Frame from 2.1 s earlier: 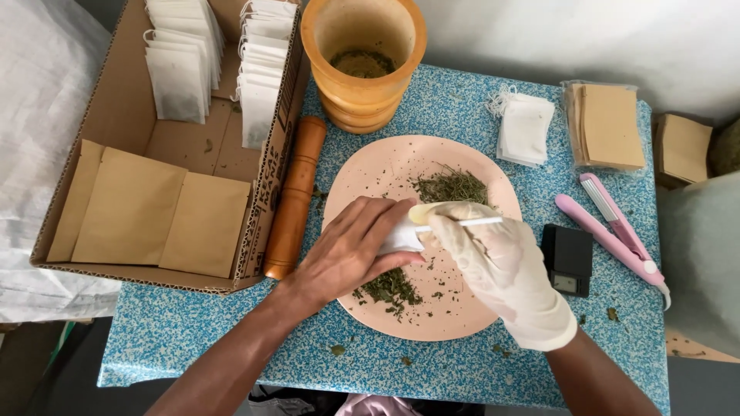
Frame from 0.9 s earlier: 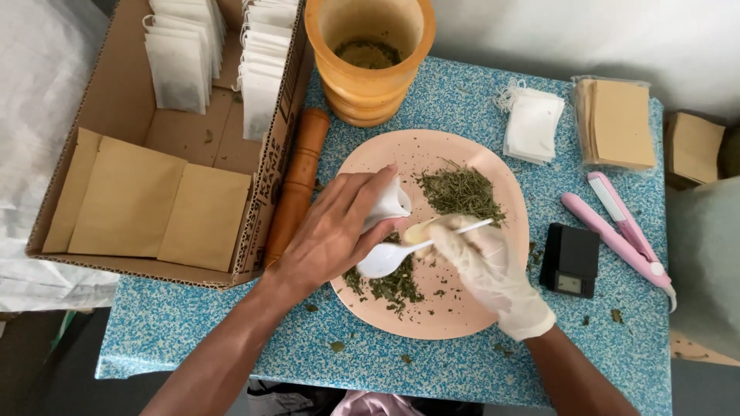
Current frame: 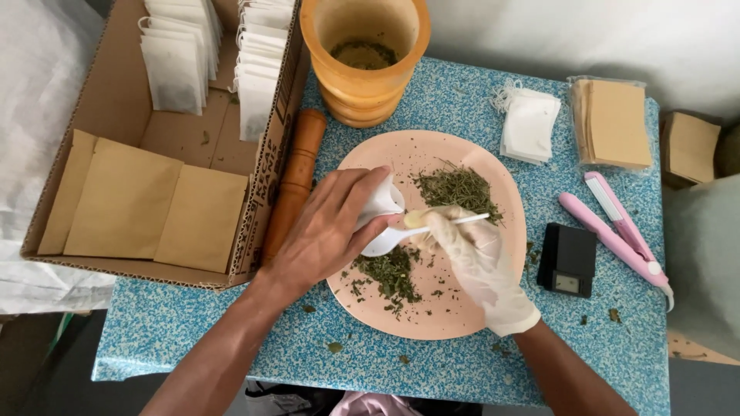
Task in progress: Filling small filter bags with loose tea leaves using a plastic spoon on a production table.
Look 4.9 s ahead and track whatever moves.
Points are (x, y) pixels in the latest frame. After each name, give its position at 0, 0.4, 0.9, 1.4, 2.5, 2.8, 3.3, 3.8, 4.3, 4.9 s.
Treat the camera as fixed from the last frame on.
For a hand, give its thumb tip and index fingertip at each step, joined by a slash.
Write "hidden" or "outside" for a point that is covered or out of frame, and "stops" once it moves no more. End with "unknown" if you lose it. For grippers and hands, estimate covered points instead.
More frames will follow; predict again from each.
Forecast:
white plastic spoon: (421, 230) (453, 208) (433, 222) (440, 223) (496, 203) (487, 205) (451, 231) (517, 211) (453, 226) (451, 234)
small white filter bag: (380, 202) (380, 201) (383, 204) (383, 203) (394, 222) (397, 223) (398, 224) (394, 214) stops
left hand: (391, 220)/(387, 172) (390, 219)/(388, 171) (392, 223)/(394, 176) (390, 222)/(392, 171) (409, 251)/(408, 187) (410, 250)/(413, 191) (411, 248)/(409, 192) (404, 238)/(402, 185) stops
right hand: (432, 226)/(418, 223) (461, 209)/(448, 201) (439, 219)/(430, 212) (453, 211)/(438, 211) (528, 180)/(502, 188) (505, 190)/(482, 193) (450, 227)/(437, 213) (546, 201)/(516, 204) (470, 213)/(468, 164) (470, 205)/(454, 217)

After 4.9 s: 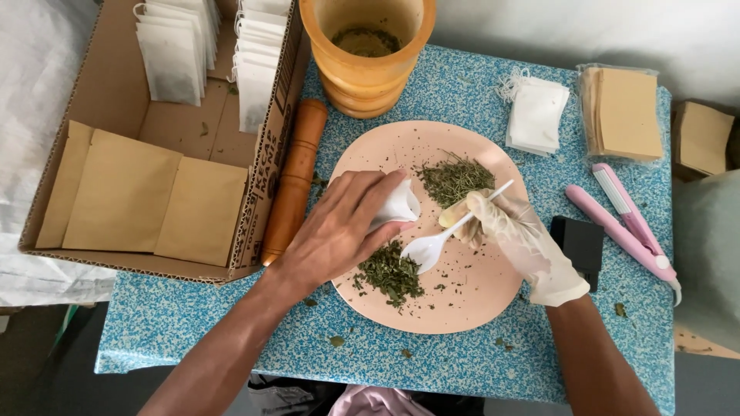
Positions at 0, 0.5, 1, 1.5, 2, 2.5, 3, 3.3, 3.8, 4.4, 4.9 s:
white plastic spoon: (456, 226) (514, 198) (475, 204) (495, 228) (447, 225) (453, 224) (495, 213) (508, 186) (474, 224) (444, 258) (436, 274)
small white filter bag: (397, 206) (397, 211) (396, 211) (390, 195) (389, 195) (391, 197) (393, 198) (395, 204) (385, 199) stops
left hand: (406, 227)/(408, 174) (409, 237)/(402, 176) (410, 234)/(404, 176) (397, 215)/(394, 165) (397, 214)/(393, 165) (400, 216)/(393, 165) (404, 220)/(396, 168) (409, 229)/(401, 171) (403, 211)/(396, 169) (390, 204)/(392, 161) (393, 205)/(393, 162)
right hand: (475, 196)/(458, 209) (544, 163)/(506, 191) (492, 202)/(470, 190) (504, 241)/(496, 217) (464, 215)/(437, 220) (472, 208)/(445, 216) (525, 189)/(499, 204) (543, 173)/(506, 173) (491, 243)/(488, 212) (455, 288)/(449, 263) (467, 339)/(442, 259)

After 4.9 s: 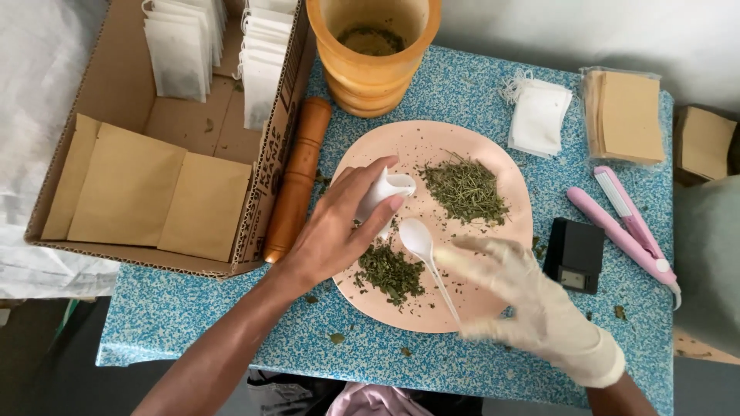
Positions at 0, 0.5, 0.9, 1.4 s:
small white filter bag: (384, 194) (409, 214) (419, 209) (428, 205)
left hand: (395, 203)/(396, 161) (409, 233)/(419, 196) (400, 207)/(408, 206) (407, 217)/(408, 208)
right hand: (466, 338)/(442, 258) (441, 214)/(442, 203) (420, 225)/(429, 213) (424, 231)/(419, 206)

